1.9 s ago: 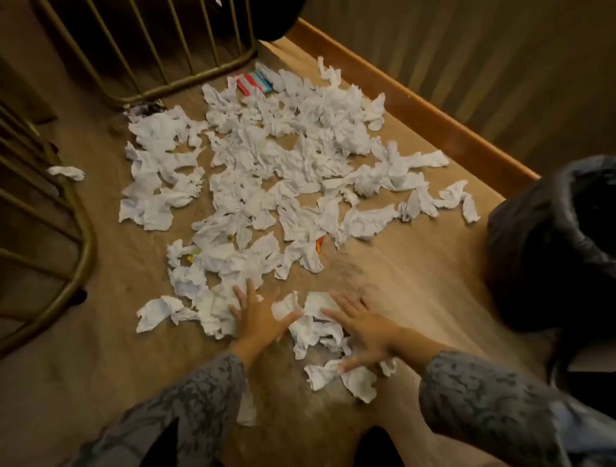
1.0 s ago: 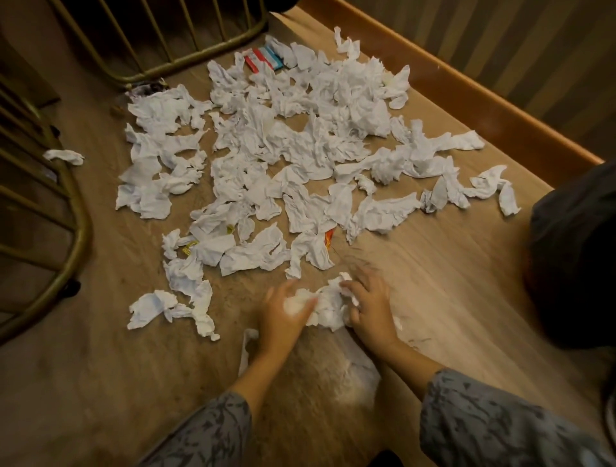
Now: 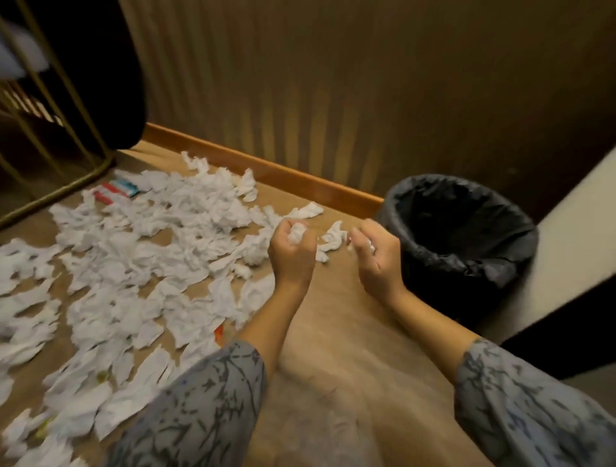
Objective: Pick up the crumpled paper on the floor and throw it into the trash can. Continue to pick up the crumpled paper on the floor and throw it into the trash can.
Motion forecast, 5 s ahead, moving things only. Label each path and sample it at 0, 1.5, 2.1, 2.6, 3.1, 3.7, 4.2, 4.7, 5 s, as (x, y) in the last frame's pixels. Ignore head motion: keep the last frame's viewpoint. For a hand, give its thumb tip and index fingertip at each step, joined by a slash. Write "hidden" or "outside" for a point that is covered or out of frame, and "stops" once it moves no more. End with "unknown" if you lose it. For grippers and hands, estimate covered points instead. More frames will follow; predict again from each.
crumpled white paper wad: (296, 232) (440, 200) hidden hidden hidden hidden hidden hidden hidden
crumpled white paper wad: (371, 246) (442, 228) hidden hidden hidden hidden hidden hidden hidden
crumpled white paper wad: (43, 448) (43, 448) (43, 448) (43, 448) outside outside outside outside outside
crumpled white paper wad: (138, 390) (138, 390) (138, 390) (138, 390) (138, 390) (158, 400) (135, 448) (163, 439) (171, 413)
left hand: (312, 230)/(312, 231) (458, 203)/(442, 193) (200, 251)/(197, 225) outside outside/(78, 453) outside outside outside outside
right hand: (355, 224)/(355, 248) (475, 204)/(474, 188) (234, 238)/(230, 226) (77, 414)/(81, 386) (120, 420)/(149, 374) (162, 415)/(144, 395) outside/(141, 454) (149, 455)/(169, 448) (162, 424)/(161, 419)

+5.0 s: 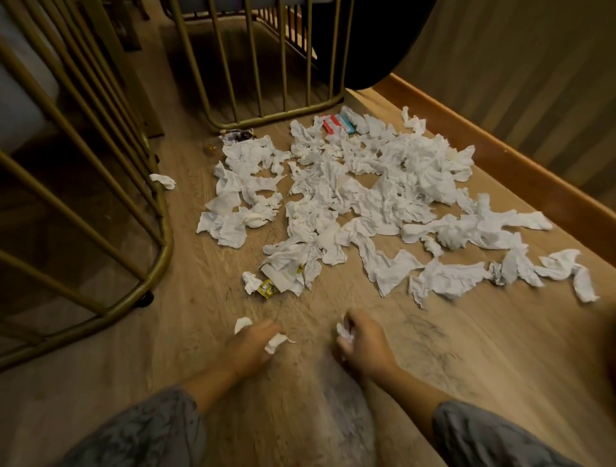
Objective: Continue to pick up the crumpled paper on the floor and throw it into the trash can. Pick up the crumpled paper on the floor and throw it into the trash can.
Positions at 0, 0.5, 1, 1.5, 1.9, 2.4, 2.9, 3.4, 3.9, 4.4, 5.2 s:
crumpled white paper wad: (273, 342) (448, 151) outside outside hidden hidden hidden hidden hidden hidden hidden
crumpled white paper wad: (344, 332) (533, 158) outside outside hidden hidden hidden hidden hidden hidden hidden
crumpled white paper with yellow scrap: (292, 263) (292, 263) (292, 263) (292, 263) (292, 263) (292, 263) (301, 269) (328, 270) (346, 255) (338, 280) outside
crumpled white paper wad: (448, 279) (448, 279) (448, 279) (448, 279) (448, 279) (448, 279) (420, 265) (356, 283) (374, 259) (390, 290) outside
left hand: (273, 349)/(282, 338) (506, 156)/(472, 162) outside outside outside (399, 235)/(400, 237) (340, 266)/(326, 257) (336, 257)/(342, 252) (363, 237)/(355, 233) (352, 271)/(341, 272) outside
right hand: (337, 335)/(342, 332) (551, 146)/(555, 145) outside outside outside (424, 237)/(430, 231) (395, 251)/(421, 246) (352, 296)/(355, 286) (380, 264)/(375, 240) (388, 279)/(392, 277) outside

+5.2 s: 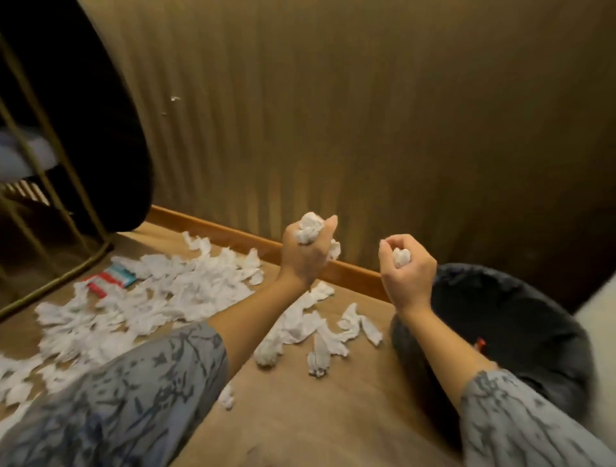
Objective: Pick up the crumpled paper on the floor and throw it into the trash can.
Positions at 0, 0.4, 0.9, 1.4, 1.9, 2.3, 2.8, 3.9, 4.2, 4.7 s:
crumpled white paper with yellow scrap: (312, 231) (464, 255) (455, 327) hidden hidden hidden hidden hidden hidden hidden
crumpled white paper wad: (401, 256) (549, 287) (478, 351) hidden hidden hidden hidden hidden hidden hidden
crumpled white paper wad: outside outside outside outside outside outside outside outside (96, 344) (251, 236)
crumpled white paper wad: (82, 446) (82, 446) (82, 446) (82, 446) (82, 446) (82, 446) outside (146, 434) (165, 309) (287, 240)
left hand: (333, 218)/(331, 242) (442, 226)/(457, 233) (428, 279)/(425, 258) (187, 346)/(190, 357) outside outside outside (67, 466)/(43, 459) (119, 348)/(103, 342) (263, 220)/(257, 246)
right hand: (384, 242)/(381, 251) (541, 270)/(534, 273) (467, 270)/(470, 265) (230, 331)/(227, 320) outside/(107, 455) outside/(58, 437) outside (124, 448)/(137, 441) (146, 322)/(152, 314) (283, 215)/(276, 232)

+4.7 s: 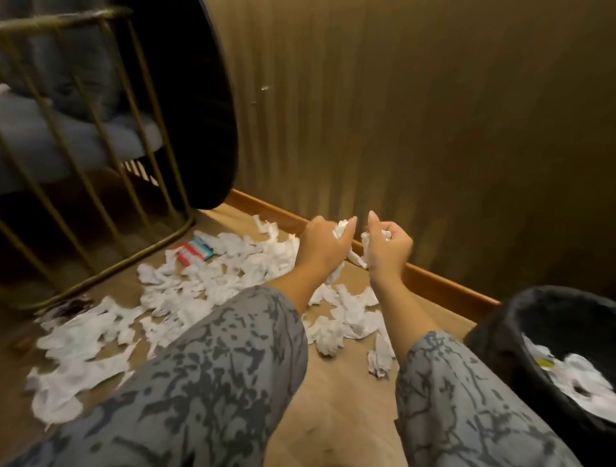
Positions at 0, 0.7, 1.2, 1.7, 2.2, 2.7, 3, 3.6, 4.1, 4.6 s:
crumpled white paper wad: (343, 231) (596, 313) (577, 371) hidden hidden hidden hidden hidden hidden hidden
crumpled white paper wad: (377, 239) outside (604, 394) hidden hidden hidden hidden hidden hidden hidden
crumpled white paper wad: (342, 318) (342, 318) (342, 318) (342, 318) (350, 338) (354, 329) (353, 340) (354, 352) (389, 300) (558, 267)
crumpled white paper wad: (381, 351) (381, 351) (381, 351) (412, 339) (377, 363) (400, 360) (394, 322) (384, 327) (433, 310) outside
left hand: (355, 216)/(344, 241) outside/(593, 317) (442, 273)/(443, 268) (348, 340)/(340, 320) (344, 362)/(336, 363) (377, 328)/(369, 310) (359, 351)/(353, 345) (356, 355)/(353, 344) (400, 299)/(388, 304) (575, 264)/(559, 264)
right hand: (376, 212)/(366, 229) outside (511, 270)/(519, 264) (405, 342)/(418, 332) (356, 363)/(374, 354) (406, 362)/(398, 359) (387, 310)/(392, 322) (383, 329)/(385, 317) (420, 296)/(424, 312) outside

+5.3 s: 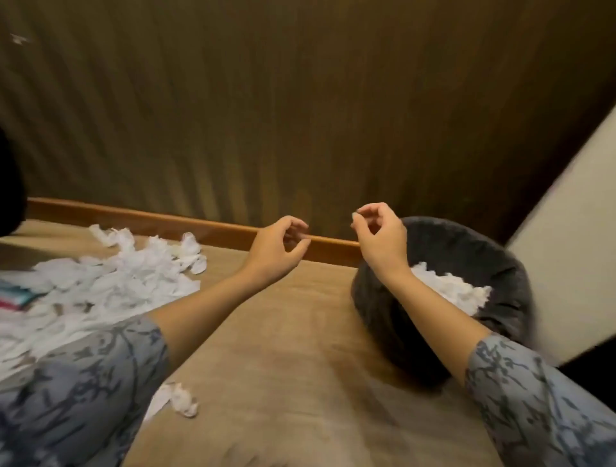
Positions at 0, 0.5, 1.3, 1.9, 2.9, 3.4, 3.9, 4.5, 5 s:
crumpled white paper wad: (20, 413) (20, 413) (92, 444) (97, 403) (124, 411) (193, 210) (389, 201) (429, 263) hidden
crumpled white paper wad: (139, 362) (139, 362) (160, 403) (175, 342) (198, 397) (244, 207) (456, 219) (457, 275) hidden
left hand: (310, 239)/(308, 229) (124, 360)/(118, 345) outside/(73, 437) (25, 382)/(46, 391) (114, 421)/(123, 381) (207, 201)/(195, 212) (406, 191)/(394, 197) (297, 207)/(302, 201) (13, 364)/(22, 356)
right hand: (357, 213)/(357, 212) (148, 350)/(162, 332) (161, 420)/(170, 417) (179, 329)/(191, 345) (201, 403)/(191, 392) (222, 211)/(240, 215) (474, 206)/(451, 214) (352, 186)/(354, 183) (71, 346)/(101, 345)

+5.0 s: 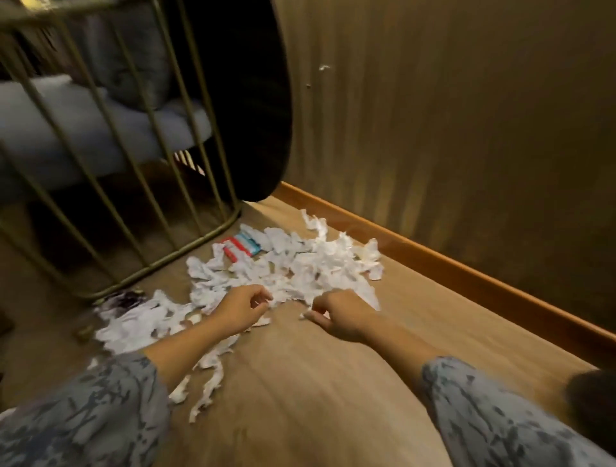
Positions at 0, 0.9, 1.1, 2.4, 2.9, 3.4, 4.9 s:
crumpled white paper wad: (106, 366) (143, 362) (153, 364) (55, 408) (106, 383) (144, 354) (203, 282)
crumpled white paper wad: (140, 323) (140, 323) (140, 323) (140, 323) (160, 352) (187, 360) (251, 284)
small twisted white tissue: hidden outside outside outside (105, 364) (136, 344) hidden
left hand: (267, 305)/(272, 301) (176, 366)/(176, 374) (181, 371)/(175, 390) (77, 408)/(62, 403) (137, 403)/(121, 374) (167, 373)/(156, 341) (222, 290)/(224, 275)
right hand: (305, 312)/(318, 319) (193, 392)/(203, 354) (196, 397)/(200, 386) (156, 348)/(163, 335) (189, 366)/(186, 353) (188, 366)/(199, 369) (252, 285)/(247, 284)

